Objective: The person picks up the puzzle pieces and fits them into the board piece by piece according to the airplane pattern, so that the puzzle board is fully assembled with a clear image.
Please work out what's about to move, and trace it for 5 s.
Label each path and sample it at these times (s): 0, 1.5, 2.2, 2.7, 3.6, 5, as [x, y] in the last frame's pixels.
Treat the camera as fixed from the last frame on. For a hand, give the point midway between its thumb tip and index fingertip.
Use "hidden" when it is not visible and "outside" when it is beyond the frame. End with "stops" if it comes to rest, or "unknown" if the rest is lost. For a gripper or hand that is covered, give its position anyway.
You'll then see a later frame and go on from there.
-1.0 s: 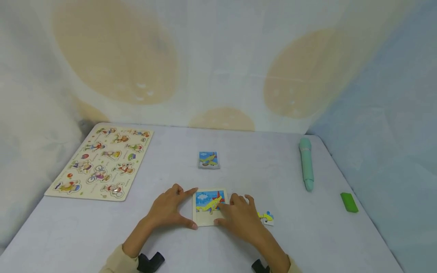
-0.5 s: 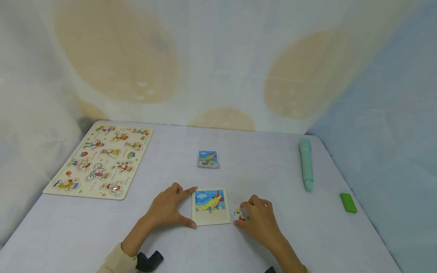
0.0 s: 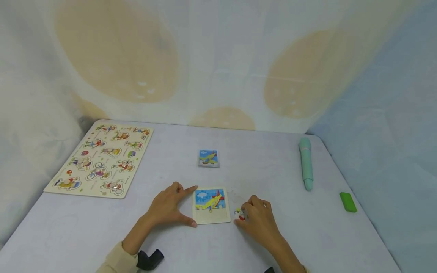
white puzzle piece with red airplane nose: [240, 215] [237, 214] [218, 213] [206, 213] [201, 214] [201, 215]
right hand: [239, 217] [238, 216] [218, 214] [207, 213] [200, 227] [242, 216]

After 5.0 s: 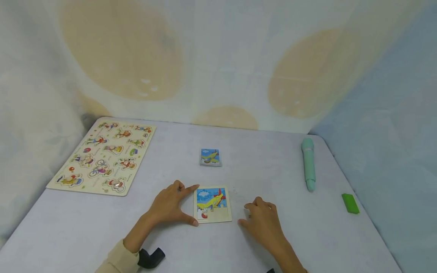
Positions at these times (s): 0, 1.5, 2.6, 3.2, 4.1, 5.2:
yellow and red puzzle piece: hidden [250, 214] [218, 212] [212, 213] stops
right hand: [243, 216] [252, 216] [219, 214] [215, 214] [211, 226] [270, 216]

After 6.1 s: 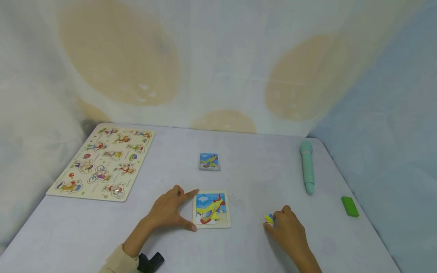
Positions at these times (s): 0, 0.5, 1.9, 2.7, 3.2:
puzzle piece with yellow wing and blue tab: [269, 220] [270, 218] [231, 214] [221, 216] [220, 217]
right hand: [270, 224] [271, 227] [234, 219] [225, 219] [222, 231]

